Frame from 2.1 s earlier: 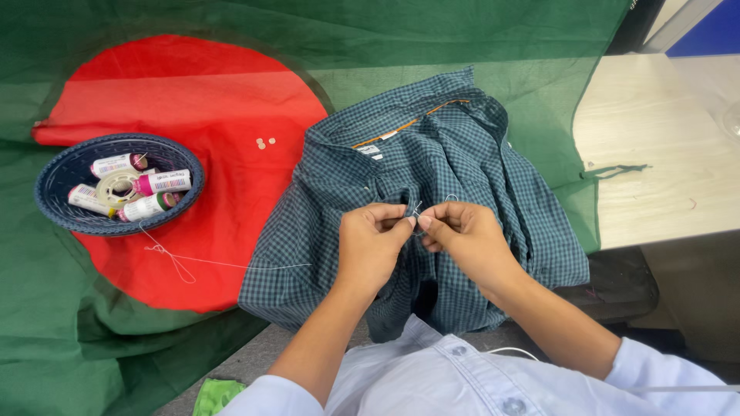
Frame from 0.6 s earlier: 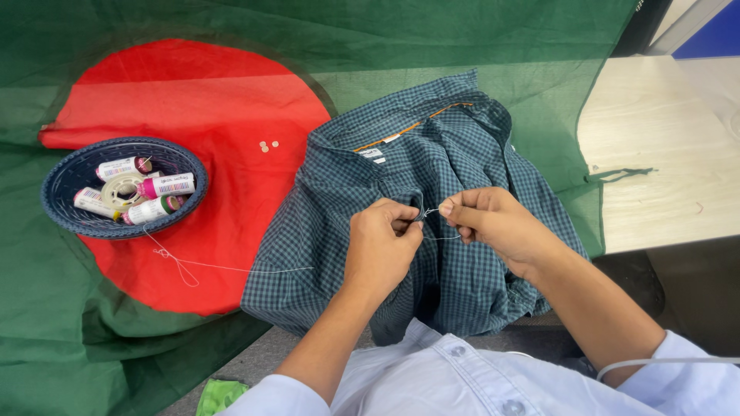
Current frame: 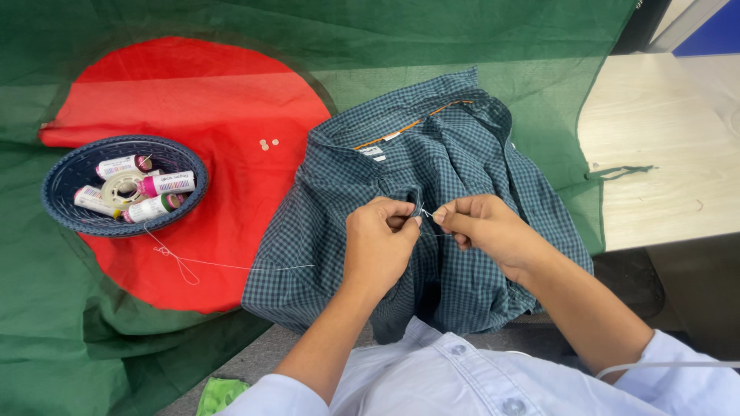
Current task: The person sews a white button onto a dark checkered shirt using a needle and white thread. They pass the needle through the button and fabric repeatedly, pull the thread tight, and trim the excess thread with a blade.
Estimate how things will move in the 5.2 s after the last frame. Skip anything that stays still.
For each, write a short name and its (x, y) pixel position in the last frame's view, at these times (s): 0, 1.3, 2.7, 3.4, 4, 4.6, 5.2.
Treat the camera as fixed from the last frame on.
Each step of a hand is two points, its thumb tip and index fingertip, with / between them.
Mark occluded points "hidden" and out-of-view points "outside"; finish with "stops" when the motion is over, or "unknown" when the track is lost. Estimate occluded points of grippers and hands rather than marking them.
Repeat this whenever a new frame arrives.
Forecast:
needle with white thread: (428, 214) (422, 212) (423, 208) (439, 196) (458, 177) (490, 160) (455, 197)
left hand: (417, 218)/(414, 210) (417, 210)/(416, 206) (416, 209)/(418, 210) (420, 213)/(424, 217) (403, 207)/(407, 215) stops
right hand: (438, 217)/(437, 229) (424, 219)/(416, 225) (443, 193)/(437, 195) (466, 160)/(457, 173) (572, 131)/(549, 135) (665, 111)/(634, 106) (491, 165)/(494, 148)

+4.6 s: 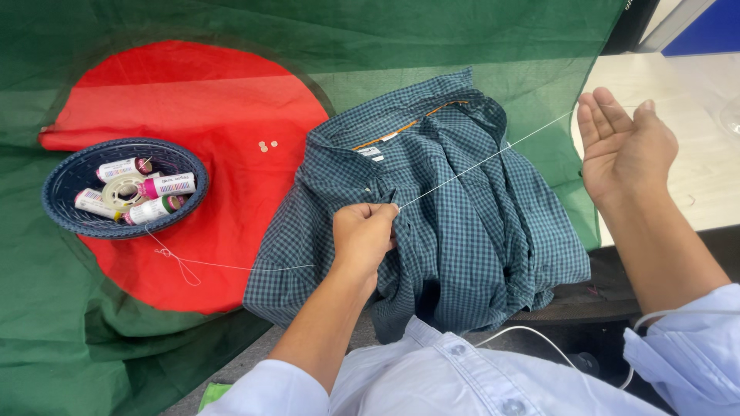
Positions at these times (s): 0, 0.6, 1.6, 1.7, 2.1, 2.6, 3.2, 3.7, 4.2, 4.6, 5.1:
needle with white thread: (486, 159) (452, 196) (428, 216) (426, 213) (421, 216) (425, 215) (425, 214) (421, 214) (422, 212) (426, 199) (439, 195)
left hand: (394, 205)/(398, 217) (398, 204)/(402, 214) (428, 224)/(426, 223) (424, 220)/(423, 222) (410, 223)/(411, 228) (415, 219)/(420, 224) (415, 218)/(419, 222) (411, 218)/(412, 222) (413, 220)/(412, 220) (426, 212)/(423, 212) (415, 212)/(414, 215)
right hand: (656, 108)/(627, 104) (486, 163)/(489, 147) (434, 209)/(429, 222) (435, 206)/(431, 220) (427, 211)/(425, 221) (434, 207)/(432, 215) (435, 199)/(429, 207) (433, 192)/(429, 202) (434, 189)/(430, 203) (443, 170)/(435, 182) (463, 178)/(457, 188)

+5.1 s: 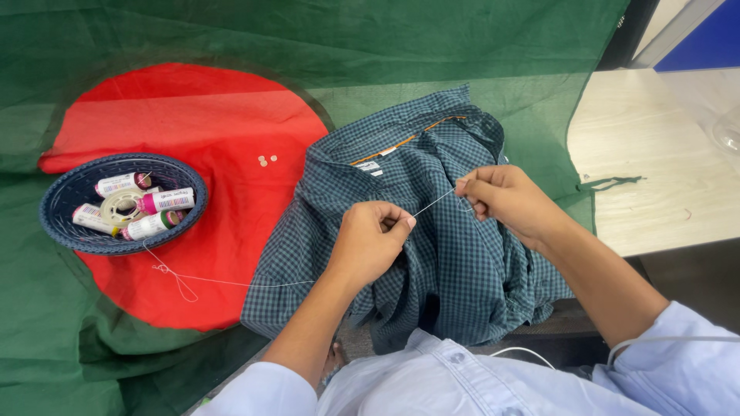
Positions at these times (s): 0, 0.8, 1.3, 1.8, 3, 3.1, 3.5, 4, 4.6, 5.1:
needle with white thread: (435, 202) (419, 230) (424, 213) (441, 197) (461, 194) (461, 194) (465, 190) (468, 188) (442, 203) (437, 204)
left hand: (411, 219)/(410, 223) (414, 233)/(411, 233) (384, 222)/(382, 224) (364, 220)/(363, 225) (364, 236)/(364, 234) (364, 238)/(363, 236) (366, 237)/(366, 235) (378, 245)/(378, 243) (384, 229)/(383, 232) (395, 228)/(392, 224)
right hand: (458, 186)/(452, 196) (428, 227)/(423, 233) (469, 206)/(459, 210) (523, 177)/(516, 176) (557, 157)/(561, 155) (557, 157)/(561, 155) (562, 152)/(564, 150) (560, 138)/(575, 143) (459, 205)/(456, 205) (403, 234)/(394, 220)

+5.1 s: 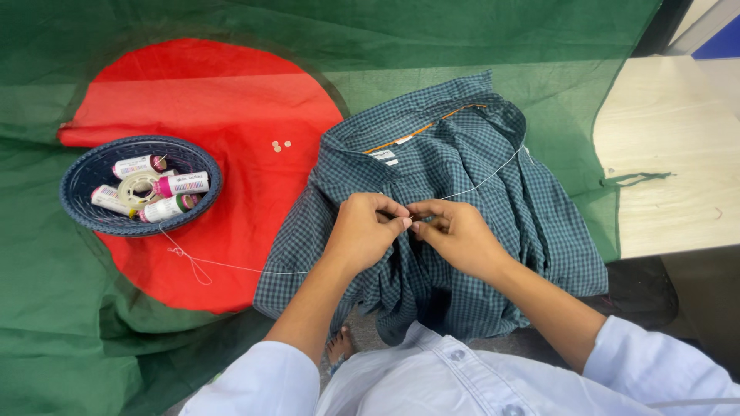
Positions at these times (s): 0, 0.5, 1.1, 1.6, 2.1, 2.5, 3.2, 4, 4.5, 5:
needle with white thread: (451, 196) (470, 189) (466, 178) (466, 178) (465, 180) (463, 180) (455, 186) (465, 184) stops
left hand: (408, 220)/(404, 216) (404, 225)/(403, 198) (409, 218)/(407, 201) (404, 214)/(405, 210) (406, 212)/(404, 213) (407, 213)/(404, 218) (413, 210)/(413, 213) (410, 212)/(409, 213) (404, 217)/(404, 220) (392, 211)/(393, 214)
right hand: (415, 226)/(407, 212) (417, 208)/(420, 203) (417, 205)/(419, 201) (419, 207)/(421, 202) (418, 209)/(419, 203) (416, 209)/(418, 204) (463, 188)/(461, 179) (535, 179)/(541, 175) (537, 178)/(543, 179) (531, 159)/(532, 157)

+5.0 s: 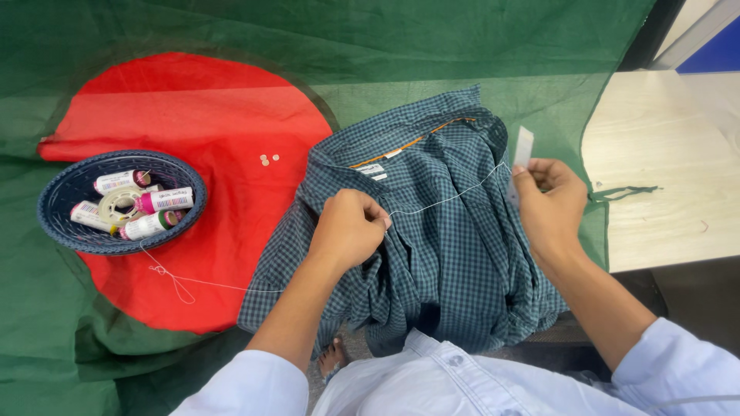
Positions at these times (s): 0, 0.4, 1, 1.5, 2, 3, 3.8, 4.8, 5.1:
needle with white thread: (453, 198) (447, 196) (448, 187) (447, 187) (443, 180) (447, 182) (453, 182) (460, 188) (464, 189)
silver cutter blade: (520, 162) (419, 222) (416, 217) (417, 224) (410, 231) (400, 238) (408, 232) (545, 188) (554, 189)
left hand: (382, 221)/(384, 224) (381, 220)/(383, 226) (384, 212)/(386, 215) (385, 211)/(388, 219) (381, 207)/(386, 213) (391, 209)/(396, 213) (395, 199)/(400, 207) (394, 166)/(398, 176) (401, 164)/(404, 169)
right hand: (518, 169)/(519, 167) (422, 219)/(415, 221) (420, 211)/(408, 218) (416, 220)/(409, 222) (412, 228)/(409, 233) (405, 232)/(397, 235) (413, 227)/(405, 231) (542, 185)/(544, 184) (556, 169)/(565, 166)

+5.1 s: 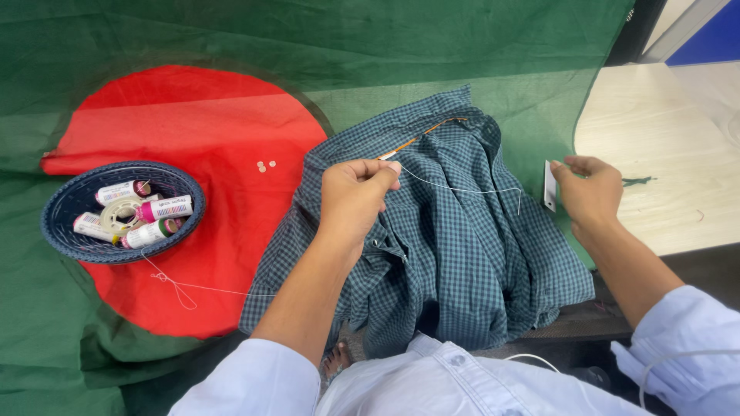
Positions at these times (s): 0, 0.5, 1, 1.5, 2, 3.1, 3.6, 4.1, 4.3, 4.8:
needle with white thread: (460, 190) (422, 182) (428, 173) (458, 172) (474, 198) (453, 226) (464, 191) (459, 206) (458, 211) (460, 214)
left hand: (397, 167)/(399, 171) (411, 167)/(408, 180) (421, 169)/(425, 172) (451, 176)/(460, 178) (460, 180)/(459, 186) (453, 201)/(453, 205) (449, 190)/(451, 197) (453, 207)/(449, 215) (450, 212)/(448, 215) (452, 213)/(451, 217)
right hand: (552, 167)/(561, 163) (413, 199)/(408, 173) (433, 178)/(426, 185) (469, 167)/(473, 184) (495, 177)/(483, 187) (473, 201)/(461, 209) (484, 193)/(482, 202) (462, 200)/(449, 194) (456, 222)/(450, 214) (457, 220)/(459, 217)

